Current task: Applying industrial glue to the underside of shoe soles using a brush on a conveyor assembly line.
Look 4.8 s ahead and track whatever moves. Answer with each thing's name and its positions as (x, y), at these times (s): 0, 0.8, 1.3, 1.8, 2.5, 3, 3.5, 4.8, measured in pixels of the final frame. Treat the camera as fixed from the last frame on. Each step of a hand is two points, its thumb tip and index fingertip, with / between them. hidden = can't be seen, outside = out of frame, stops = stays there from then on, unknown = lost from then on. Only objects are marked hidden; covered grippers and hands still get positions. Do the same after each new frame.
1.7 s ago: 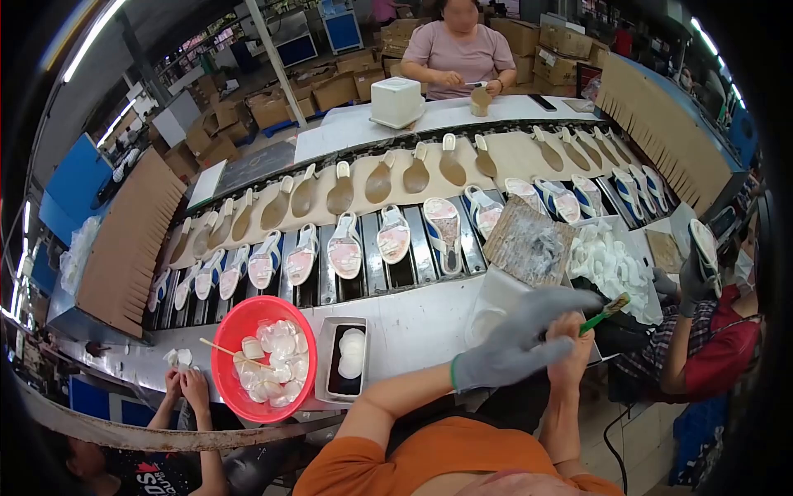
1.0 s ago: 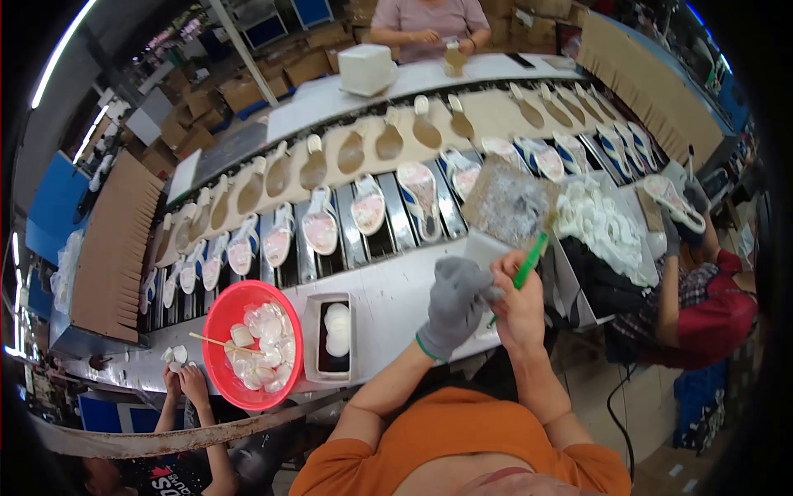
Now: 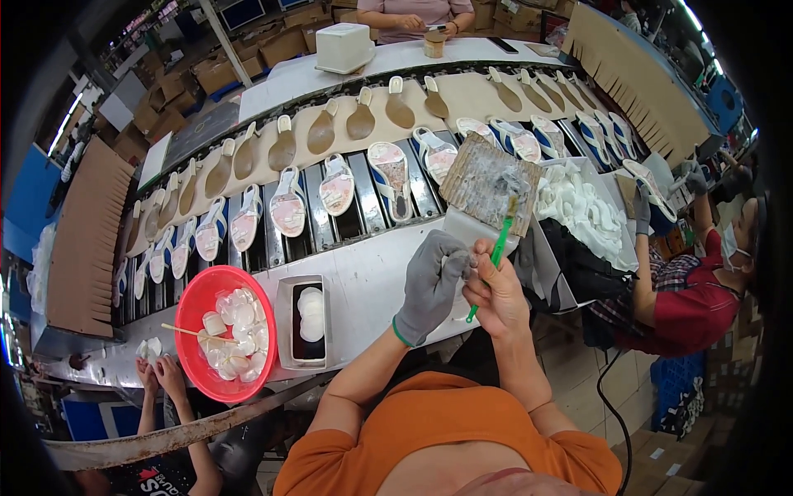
green glue brush: (498, 252) (522, 248) (508, 258) (485, 249) (511, 240) (541, 248) (537, 248) (522, 267)
left hand: (467, 258)/(460, 256) (466, 274)/(461, 259) (460, 274)/(451, 260) (469, 287)/(459, 277) (478, 278)/(473, 273) (515, 260)/(519, 224) (518, 260)/(540, 229) (498, 276)/(501, 275)
right hand: (484, 255)/(480, 252) (470, 266)/(489, 261) (469, 269)/(484, 269) (469, 285)/(488, 274) (495, 267)/(492, 261) (546, 253)/(541, 267) (533, 252)/(526, 269) (519, 256)/(518, 294)

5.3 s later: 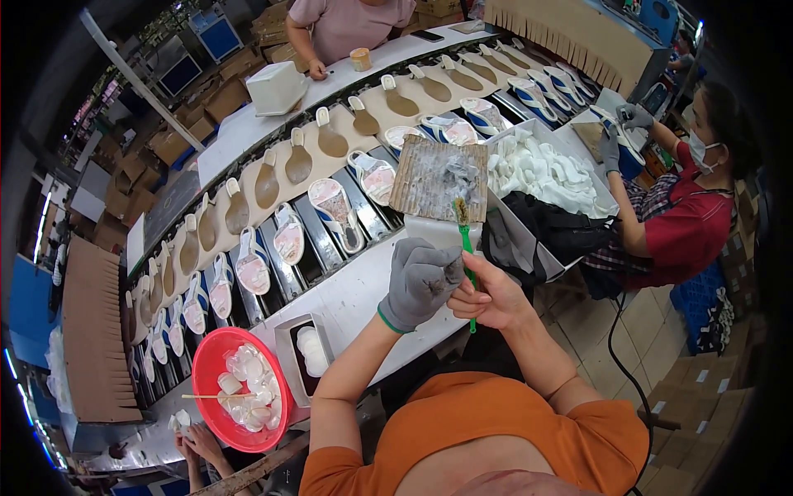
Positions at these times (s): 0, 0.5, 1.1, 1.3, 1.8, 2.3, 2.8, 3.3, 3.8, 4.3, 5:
green glue brush: (468, 259) (470, 255) (493, 247) (495, 248) (493, 248) (496, 245) (500, 245) (500, 244) (465, 274) (458, 280) (286, 269)
left hand: (458, 262)/(440, 272) (461, 267)/(451, 259) (465, 268)/(442, 253) (462, 268)/(444, 260) (464, 267)/(447, 254) (467, 266)/(445, 250) (471, 271)/(456, 252) (463, 266)/(444, 248) (292, 462)/(246, 462) unknown
right hand: (463, 252)/(479, 294) (464, 252)/(479, 293) (473, 249)/(474, 276) (472, 253)/(476, 279) (472, 253)/(475, 282) (478, 249)/(477, 273) (477, 253)/(482, 273) (483, 254)/(488, 269) (478, 285)/(477, 273) (476, 287)/(475, 285) (297, 271)/(289, 266)

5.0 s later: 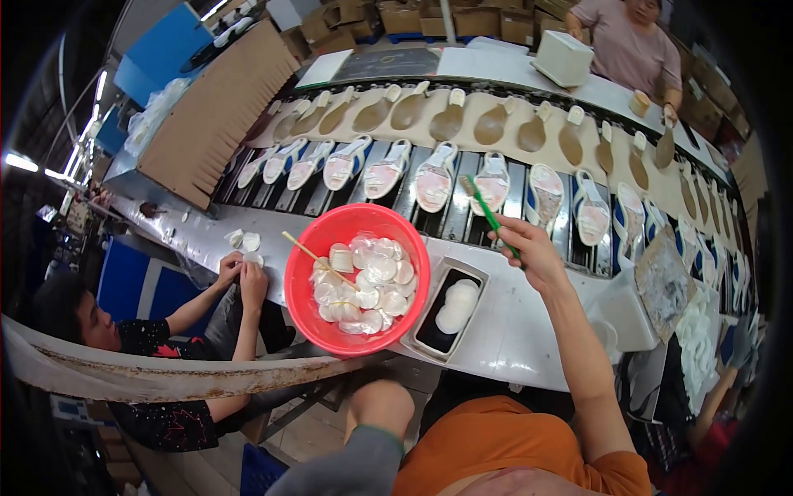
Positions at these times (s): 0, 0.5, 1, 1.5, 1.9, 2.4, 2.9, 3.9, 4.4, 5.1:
green glue brush: (491, 219) (393, 180) (391, 199) (451, 184) (499, 210) (494, 208) (462, 185) (494, 243) (639, 341) (662, 357)
left hand: outside (370, 435)/(454, 443) (443, 309)/(439, 282) (437, 307)/(439, 285) (420, 285)/(451, 263) (445, 219)/(472, 213) (441, 214)/(452, 201) (409, 202)/(429, 198) (424, 186)/(434, 192) (457, 242)/(478, 243)
right hand: (502, 232)/(493, 219) (408, 187)/(401, 182) (409, 196)/(402, 194) (467, 198)/(463, 189) (512, 223)/(511, 217) (510, 215)/(506, 212) (474, 201)/(473, 199) (508, 275)/(503, 255) (637, 365)/(636, 346) (659, 372)/(656, 358)

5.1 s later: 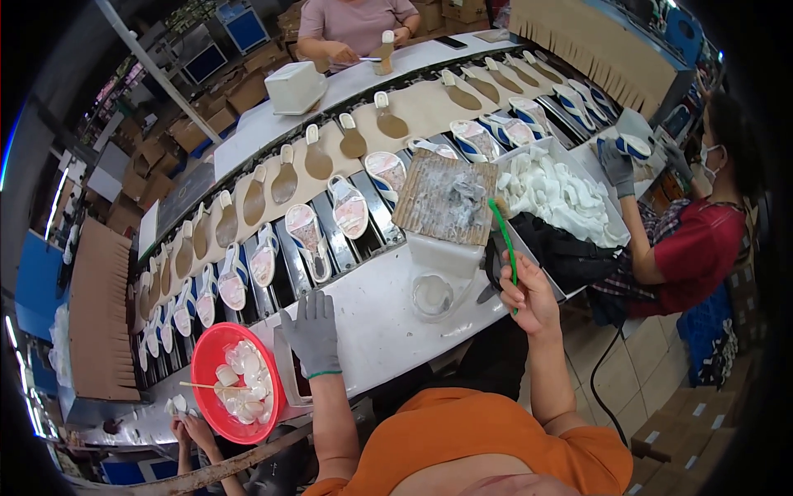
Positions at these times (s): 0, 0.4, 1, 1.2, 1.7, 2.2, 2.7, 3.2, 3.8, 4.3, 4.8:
green glue brush: (509, 248) (505, 226) (504, 260) (496, 264) (478, 274) (464, 296) (457, 299) (474, 301) (442, 292) (468, 304) (468, 304)
white sandal on blue last: (307, 241) (307, 241) (307, 241) (299, 230) (255, 269) (341, 319) (356, 347) (374, 350) (380, 348) hidden hidden
left hand: (276, 309)/(303, 293) (337, 298)/(321, 278) (326, 240)/(290, 247) (327, 238)/(280, 240) (243, 293)/(232, 257) (347, 350)/(336, 317) (400, 357)/(364, 325) (417, 359)/(384, 331) (422, 354)/(391, 325) unknown
right hand: (520, 261)/(504, 254) (518, 244)/(508, 230) (520, 269)/(505, 263) (513, 275)/(498, 268) (455, 301)/(431, 304) (432, 339)/(426, 298) (475, 307)/(475, 299) (480, 308)/(482, 301) (457, 303)/(453, 291) (478, 357)/(473, 349) (477, 395)/(477, 392)

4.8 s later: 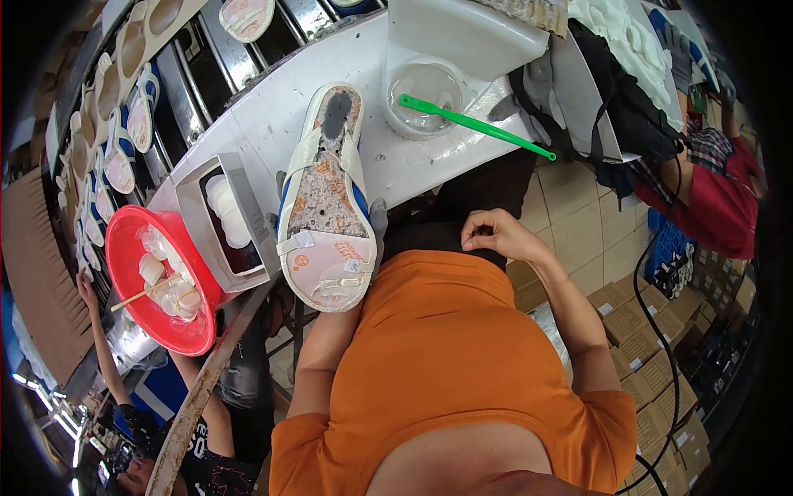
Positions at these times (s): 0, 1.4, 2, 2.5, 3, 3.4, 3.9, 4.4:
green glue brush: (476, 125) (476, 125) (476, 125) (457, 113) (463, 128) (407, 188) (394, 202) (397, 139)
right hand: (465, 249)/(464, 244) (437, 201)/(449, 187) (435, 241)/(419, 220) (481, 135)/(488, 125) (481, 140)/(480, 128) (435, 198)/(426, 182) (417, 201)/(411, 188) (417, 155)/(419, 146)

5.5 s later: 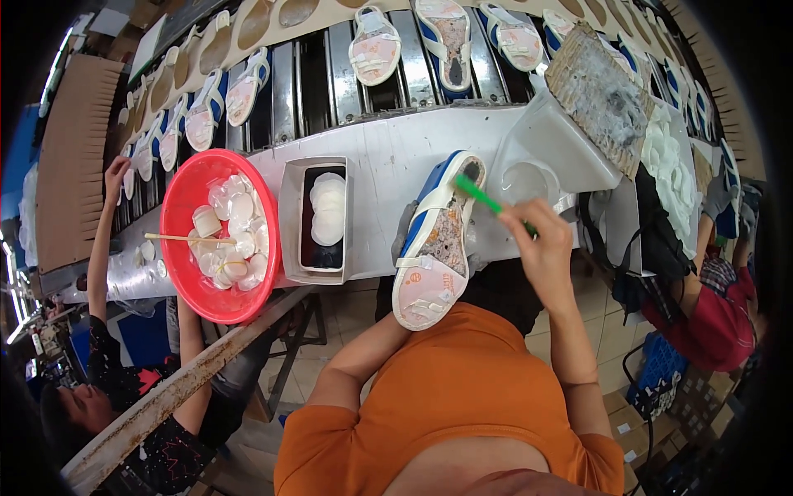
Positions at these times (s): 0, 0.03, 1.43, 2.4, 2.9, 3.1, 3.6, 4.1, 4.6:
green glue brush: (492, 205) (497, 193) (456, 264) (443, 254) (442, 259) (542, 196) (533, 203) (530, 207) (531, 189)
white sandal on blue last: (437, 239) (439, 240) (443, 238) (424, 192) (408, 178) (391, 172) (397, 211) (452, 215) (493, 225)
left hand: (411, 240)/(433, 204) (412, 239)/(435, 204) (434, 245)/(448, 209) (460, 238)/(451, 196) (437, 210)/(432, 190) (406, 190)/(391, 163) (368, 193)/(408, 190) (416, 188)/(452, 177) (477, 234)/(477, 186)
right hand: (508, 212)/(514, 208) (512, 206)/(517, 202) (487, 280)/(492, 266) (475, 274)/(479, 266) (486, 268)/(487, 258) (553, 224)/(555, 217) (550, 224)/(555, 219) (558, 228)/(558, 222) (558, 208)/(560, 202)

